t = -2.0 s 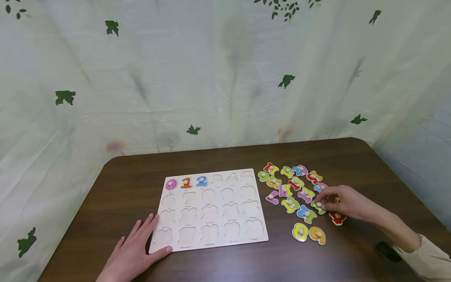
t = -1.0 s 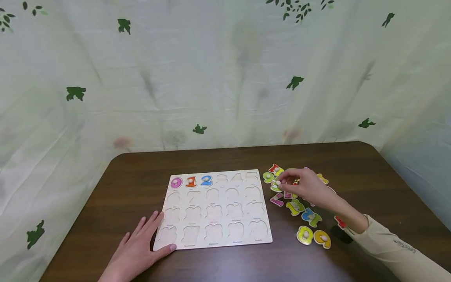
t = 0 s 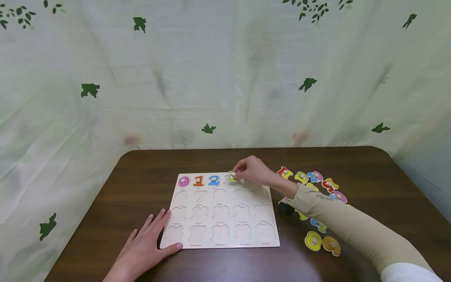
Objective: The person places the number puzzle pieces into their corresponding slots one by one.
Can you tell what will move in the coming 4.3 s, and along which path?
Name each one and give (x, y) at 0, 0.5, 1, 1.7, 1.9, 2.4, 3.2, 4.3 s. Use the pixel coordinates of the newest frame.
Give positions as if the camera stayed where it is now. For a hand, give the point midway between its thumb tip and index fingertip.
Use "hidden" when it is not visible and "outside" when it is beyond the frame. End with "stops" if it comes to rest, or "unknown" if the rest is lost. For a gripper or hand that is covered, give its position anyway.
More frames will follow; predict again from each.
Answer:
right hand: (227, 176) (223, 179) (225, 177) (248, 177) (263, 179) (305, 192) (346, 212) (346, 226)

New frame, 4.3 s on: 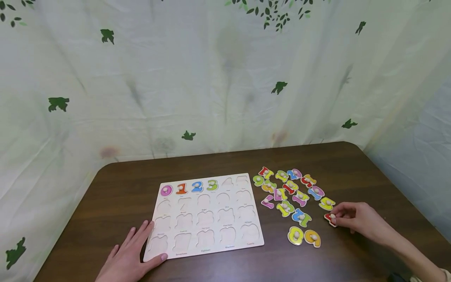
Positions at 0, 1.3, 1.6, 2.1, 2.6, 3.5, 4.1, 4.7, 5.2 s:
red number 4 puzzle piece: (330, 219) (262, 180) (244, 178) (230, 181) stops
right hand: (323, 218) (256, 182) (239, 180) (224, 182) (220, 184) (234, 177) (270, 181) (311, 191) (324, 203)

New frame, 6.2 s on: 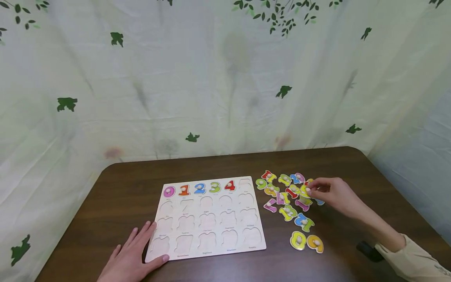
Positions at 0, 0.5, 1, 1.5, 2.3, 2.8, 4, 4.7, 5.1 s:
yellow number 5 puzzle piece: (307, 191) (272, 180) (248, 180) (243, 183) stops
right hand: (300, 191) (267, 181) (243, 180) (237, 183) (238, 184) (238, 181) (297, 220) (312, 245) (310, 247)

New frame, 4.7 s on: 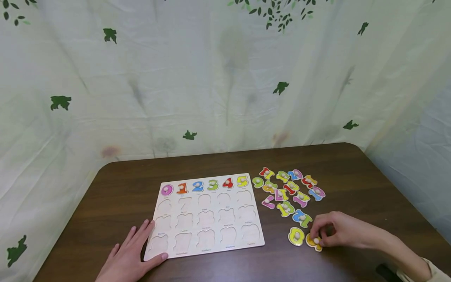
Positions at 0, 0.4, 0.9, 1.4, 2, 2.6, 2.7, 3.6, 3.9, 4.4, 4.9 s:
orange number 6 puzzle piece: (314, 241) (311, 243) (301, 222) (267, 203) (218, 195) (179, 199) (176, 201) (173, 206) (173, 207) (169, 206) (165, 206)
right hand: (308, 241) (307, 243) (297, 225) (264, 206) (214, 197) (174, 200) (171, 202) (165, 206) (165, 207) (163, 205) (159, 205)

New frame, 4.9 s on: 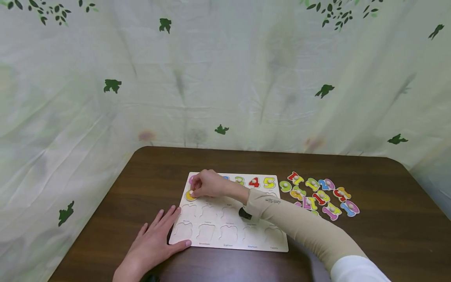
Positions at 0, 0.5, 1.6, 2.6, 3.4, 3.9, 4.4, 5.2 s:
right hand: (186, 194) (184, 195) (184, 194) (202, 185) (263, 181) (285, 180) (291, 176) (291, 205)

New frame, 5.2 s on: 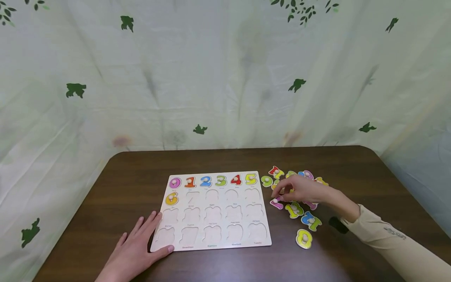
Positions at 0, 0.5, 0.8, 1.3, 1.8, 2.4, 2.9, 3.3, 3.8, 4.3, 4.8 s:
pink number 7 puzzle piece: (276, 203) (278, 205) (276, 200) (262, 195) (237, 190) (206, 191) (192, 195) stops
right hand: (271, 200) (270, 204) (268, 201) (253, 196) (230, 191) (200, 191) (188, 195) (187, 196) (187, 196) (188, 193) (205, 186)

